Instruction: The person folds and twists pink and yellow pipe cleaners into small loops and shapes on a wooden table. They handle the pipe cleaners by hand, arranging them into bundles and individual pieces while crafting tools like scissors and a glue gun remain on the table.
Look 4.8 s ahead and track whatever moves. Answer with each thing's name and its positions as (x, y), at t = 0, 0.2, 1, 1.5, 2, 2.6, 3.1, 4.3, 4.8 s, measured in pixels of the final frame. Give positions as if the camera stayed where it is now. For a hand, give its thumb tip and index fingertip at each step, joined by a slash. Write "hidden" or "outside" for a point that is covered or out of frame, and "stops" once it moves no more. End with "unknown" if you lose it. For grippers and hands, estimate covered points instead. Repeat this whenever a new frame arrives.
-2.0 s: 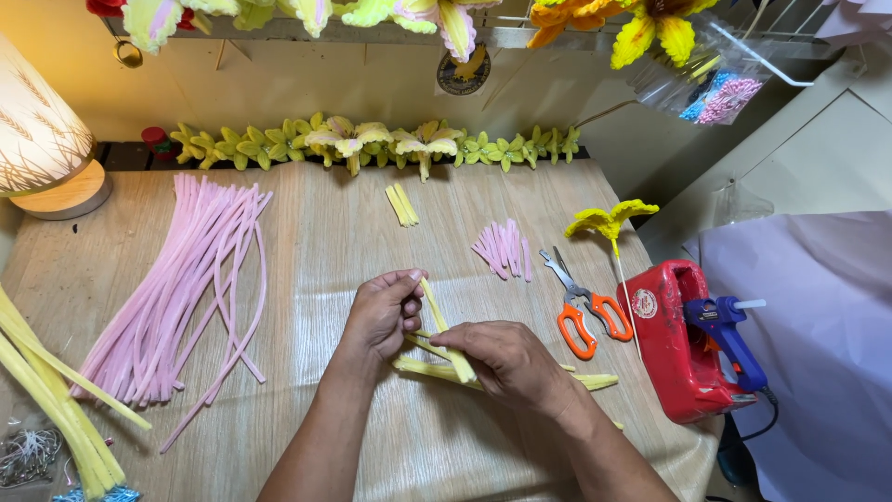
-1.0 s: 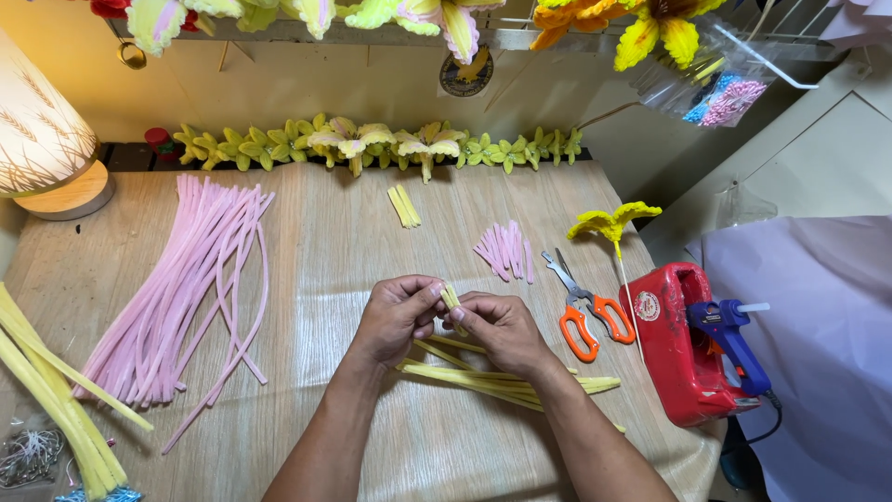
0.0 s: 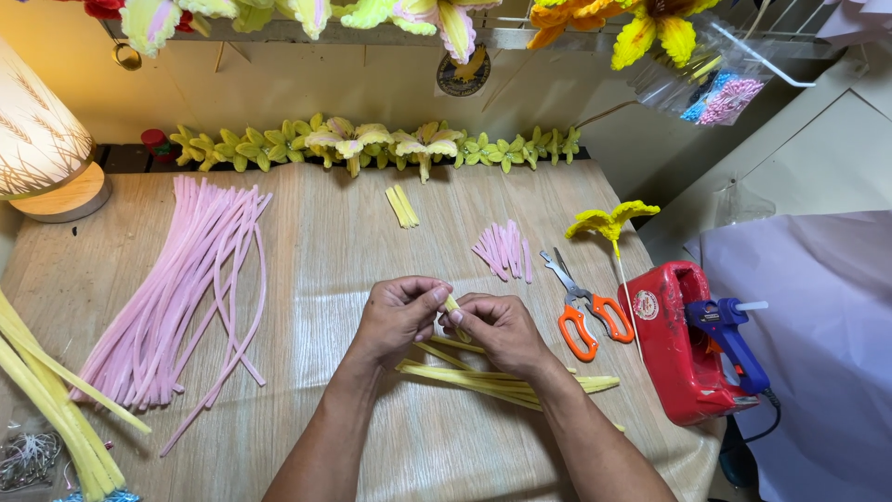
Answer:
yellow pipe cleaner: (452, 305) (441, 300) (442, 305) (443, 300) (448, 305) (442, 298) (422, 263) (391, 217) (391, 217)
yellow pipe cleaner: hidden (441, 339) (441, 339) (441, 339) (441, 339) (441, 339) (441, 339) (452, 328) (496, 275)
left hand: (444, 289)/(449, 289) (424, 277)/(429, 276) (425, 278)/(432, 281) (423, 278)/(430, 281) (432, 285)/(436, 288) (432, 277)/(436, 279) (386, 272)/(394, 266) (448, 309)/(453, 300) (395, 273)/(404, 268)
right hand: (450, 315)/(448, 333) (448, 321)/(439, 329) (454, 323)/(448, 318) (454, 317)/(444, 316) (449, 328)/(449, 338) (452, 319)/(443, 318) (438, 285)/(441, 302) (465, 324)/(472, 326) (571, 298)/(561, 288)

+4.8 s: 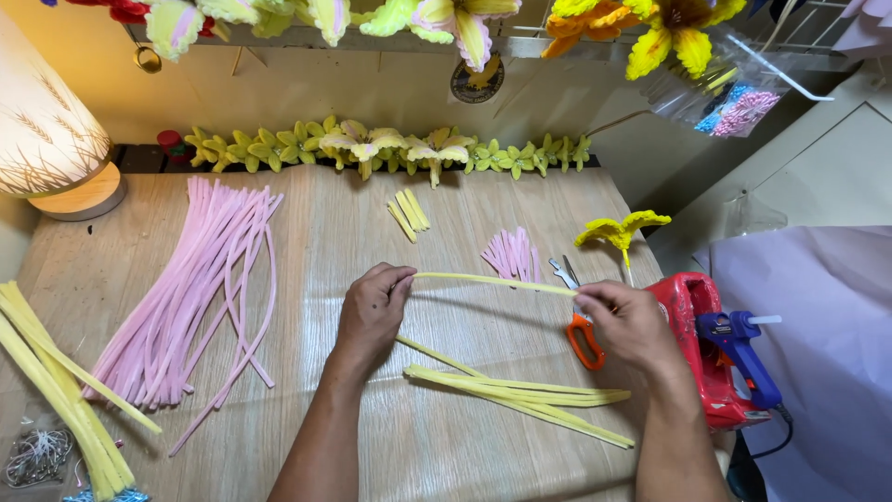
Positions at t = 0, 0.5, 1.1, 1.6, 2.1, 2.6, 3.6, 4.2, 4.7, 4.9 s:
yellow pipe cleaner: (509, 282) (547, 293) (473, 370) (484, 383) (429, 290) (426, 285) (429, 288) (443, 295) (456, 306) (461, 310)
left hand: (408, 277)/(416, 272) (435, 295)/(435, 296) (442, 291)/(449, 289) (448, 290)/(456, 294) (387, 262)/(392, 261) (370, 262)/(369, 265) (380, 263)/(378, 267) (426, 274)/(430, 276) (450, 293)/(454, 297) (454, 299)/(458, 304)
right hand: (583, 306)/(572, 296) (627, 252)/(621, 250) (461, 308)/(458, 309) (455, 304)/(453, 303) (459, 315)/(464, 315) (462, 321)/(464, 289) (476, 315)/(472, 312) (453, 324)/(441, 317) (461, 311)/(451, 324) (461, 307)/(454, 323)

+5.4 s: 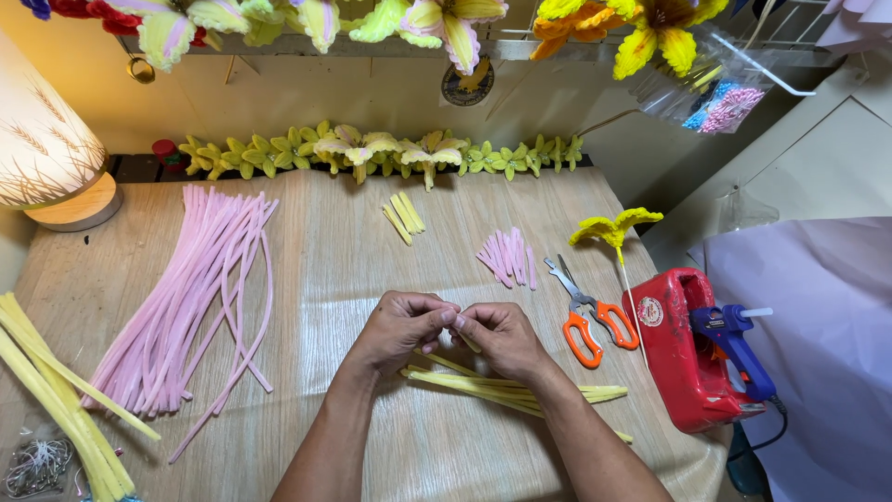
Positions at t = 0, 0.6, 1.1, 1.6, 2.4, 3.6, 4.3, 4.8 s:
yellow pipe cleaner: (460, 329) (445, 301) (445, 308) (448, 303) (452, 311) (412, 247) stops
yellow pipe cleaner: (481, 378) (481, 378) (481, 378) (481, 378) (481, 378) (502, 304) (551, 273) (494, 356)
left hand: (455, 314)/(459, 313) (426, 279)/(433, 280) (431, 281)/(439, 278) (430, 281)/(439, 278) (436, 287)/(442, 288) (414, 284)/(420, 283) (432, 302)/(431, 304) (435, 291)/(439, 291)
right hand: (452, 316)/(450, 333) (463, 309)/(455, 301) (456, 323)/(451, 317) (454, 325)/(445, 330) (450, 330)/(459, 349) (516, 314)/(500, 309) (645, 247)/(634, 245) (505, 294)/(501, 290)

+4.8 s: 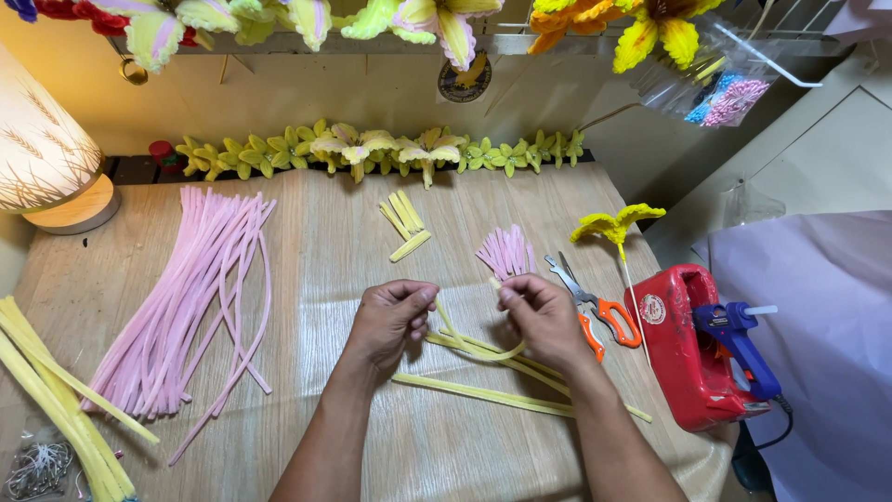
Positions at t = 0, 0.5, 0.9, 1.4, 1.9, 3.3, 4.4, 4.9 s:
yellow pipe cleaner: (488, 357) (473, 366) (474, 372) (473, 376) (479, 397) (427, 285) (424, 288) (439, 303)
left hand: (433, 290)/(437, 289) (448, 299)/(451, 297) (453, 302)/(455, 299) (452, 301)/(454, 299) (453, 304)/(457, 306) (372, 265)/(373, 267) (371, 266)/(372, 268) (406, 273)/(408, 277)
right hand: (504, 292)/(500, 288) (469, 309)/(461, 311) (462, 309)/(456, 310) (457, 310)/(452, 311) (452, 314)/(452, 315) (463, 308)/(466, 286) (470, 314)/(463, 312) (448, 332)/(438, 323)

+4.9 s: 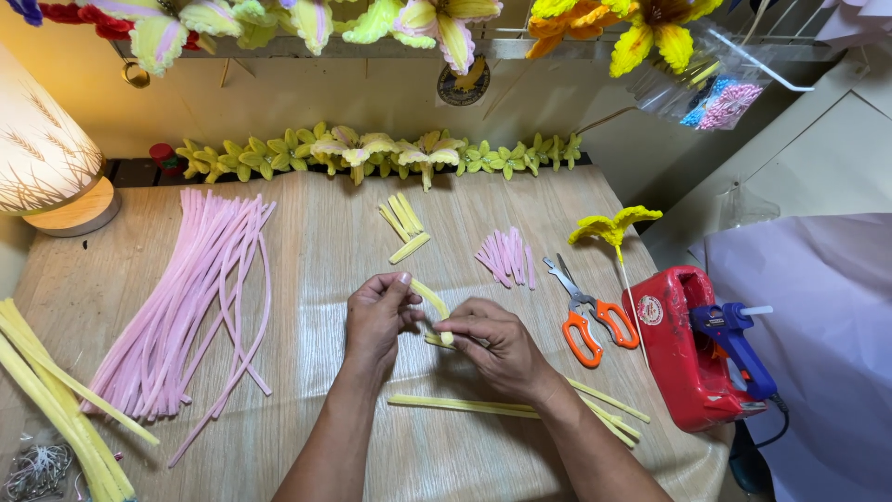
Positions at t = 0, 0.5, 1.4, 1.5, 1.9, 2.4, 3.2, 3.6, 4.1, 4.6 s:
yellow pipe cleaner: (438, 305) (447, 310) (458, 322) (458, 322) (457, 319) (453, 310) (451, 304) (457, 309) stops
left hand: (405, 276)/(407, 279) (447, 299)/(449, 300) (451, 308)/(455, 314) (451, 309)/(454, 314) (454, 306)/(456, 307) (444, 298)/(446, 299) (433, 289)/(435, 287) (435, 294)/(439, 294) (438, 299)/(443, 299) (436, 294)/(439, 292)
right hand: (447, 334)/(437, 325) (446, 321)/(439, 326) (452, 329)/(458, 346) (452, 329)/(458, 345) (452, 322)/(454, 338) (458, 317)/(448, 316) (467, 317)/(460, 314) (466, 326)/(461, 315) (466, 336)/(464, 327) (454, 336)/(452, 322)

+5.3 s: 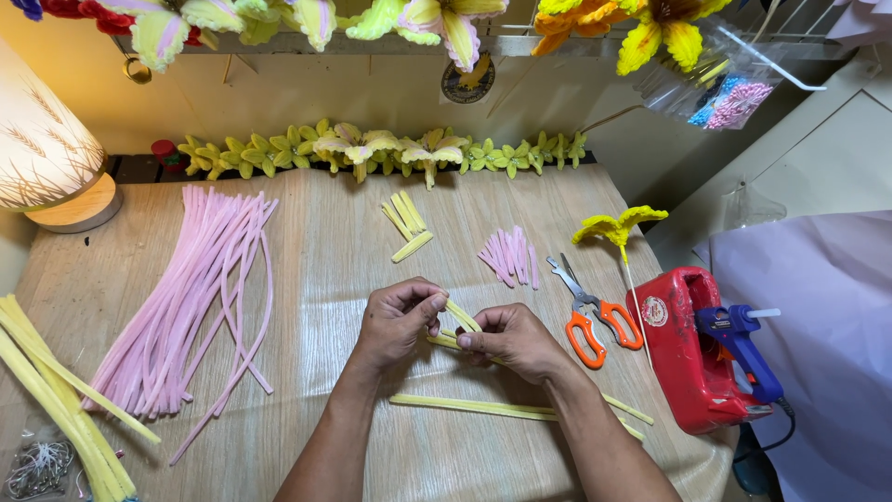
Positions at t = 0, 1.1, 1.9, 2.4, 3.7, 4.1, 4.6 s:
yellow pipe cleaner: (463, 315) (447, 305) (388, 257) (395, 247) stops
yellow pipe cleaner: (496, 358) (496, 358) (549, 371) (520, 355) (551, 257) (504, 347) (487, 367)
left hand: (441, 299)/(446, 300) (427, 286)/(432, 285) (380, 265)/(378, 259) (418, 278)/(421, 267) (417, 295)/(417, 295) (422, 282)/(424, 282) (450, 300)/(451, 296)
right hand: (456, 344)/(462, 342) (466, 322)/(462, 330) (473, 348)/(475, 346) (475, 319)/(467, 320) (640, 247)/(635, 242) (539, 268)/(537, 248) (460, 309)/(458, 305)

